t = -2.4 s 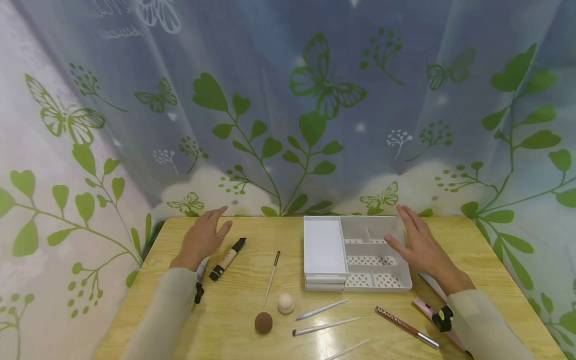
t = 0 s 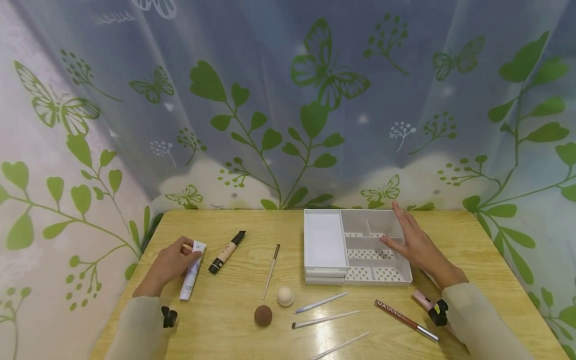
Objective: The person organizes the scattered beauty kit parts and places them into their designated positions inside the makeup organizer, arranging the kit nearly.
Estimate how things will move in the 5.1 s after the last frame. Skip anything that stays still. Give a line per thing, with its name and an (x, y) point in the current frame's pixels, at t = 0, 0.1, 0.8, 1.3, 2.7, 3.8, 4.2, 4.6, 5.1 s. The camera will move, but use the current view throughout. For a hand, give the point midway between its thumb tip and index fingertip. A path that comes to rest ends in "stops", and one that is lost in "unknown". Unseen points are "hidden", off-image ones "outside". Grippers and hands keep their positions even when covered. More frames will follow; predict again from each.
white cosmetic tube: (193, 270) (194, 267) (210, 235) (226, 221) (286, 203) (331, 197) (346, 199) (359, 201) (368, 209)
left hand: (204, 246) (205, 242) (217, 212) (232, 201) (289, 185) (332, 182) (346, 185) (357, 187) (365, 194)

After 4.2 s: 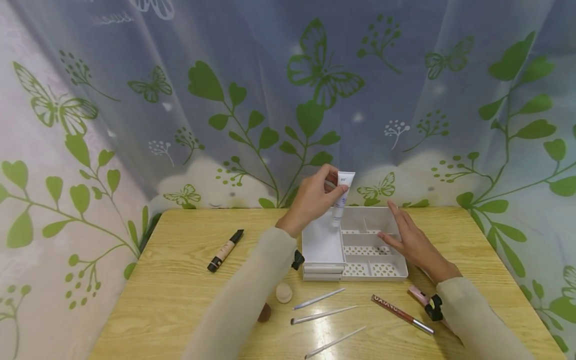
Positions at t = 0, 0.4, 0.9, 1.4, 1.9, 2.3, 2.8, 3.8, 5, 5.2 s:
white cosmetic tube: (342, 196) (355, 198) (364, 206) (363, 213) (362, 216) stops
left hand: (342, 182) (353, 185) (361, 192) (362, 201) (360, 205) (361, 206) (362, 207) (343, 204) (313, 202) (308, 202)

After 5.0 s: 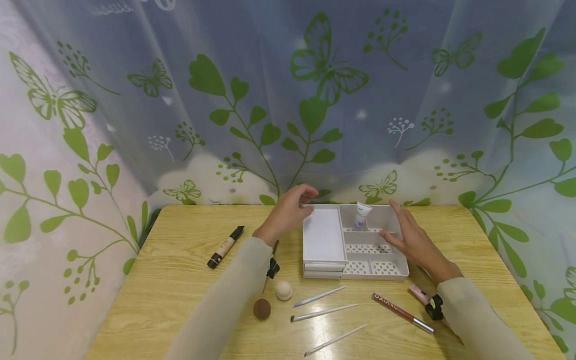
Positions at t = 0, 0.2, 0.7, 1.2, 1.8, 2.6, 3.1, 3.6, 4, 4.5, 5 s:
beige and black foundation tube: (225, 247) (225, 247) (225, 247) (225, 247) (225, 247) (225, 247) (228, 248) (228, 247) (229, 241) (233, 235) (244, 223)
left hand: (314, 200) (310, 200) (293, 204) (273, 209) (255, 215) (245, 224) (244, 227) (243, 226) (243, 220) (245, 214) (248, 205)

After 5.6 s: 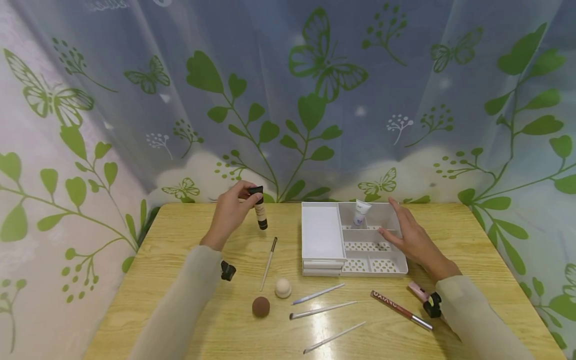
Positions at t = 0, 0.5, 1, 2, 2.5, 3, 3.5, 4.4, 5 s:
beige and black foundation tube: (259, 208) (272, 196) (285, 188) (323, 185) (336, 186) (343, 189) (345, 195) (346, 205) (346, 212)
left hand: (262, 191) (273, 181) (286, 173) (324, 170) (338, 171) (346, 175) (348, 180) (351, 189) (350, 196)

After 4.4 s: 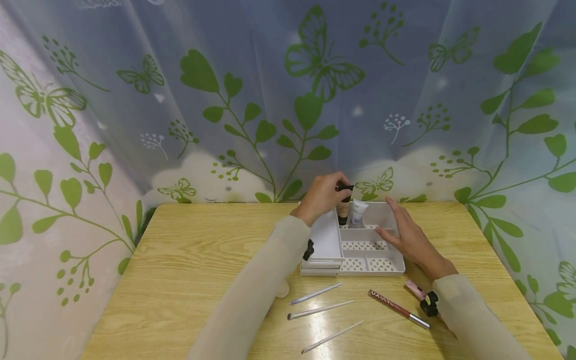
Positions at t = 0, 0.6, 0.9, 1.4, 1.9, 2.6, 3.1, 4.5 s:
left hand: (348, 189) (347, 196) (346, 198) (344, 200) (341, 200) (341, 201) (334, 200) (294, 216)

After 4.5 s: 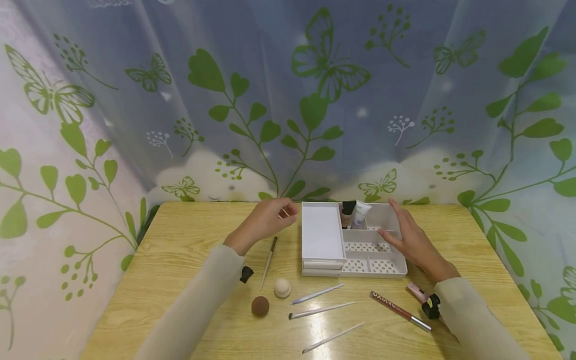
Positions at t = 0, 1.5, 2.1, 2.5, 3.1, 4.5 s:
thin makeup brush with dark tip: (269, 262) (269, 262) (265, 252) (264, 248) (263, 236) (277, 210)
left hand: (297, 215) (274, 250) (269, 246) (269, 241) (267, 237) (278, 218)

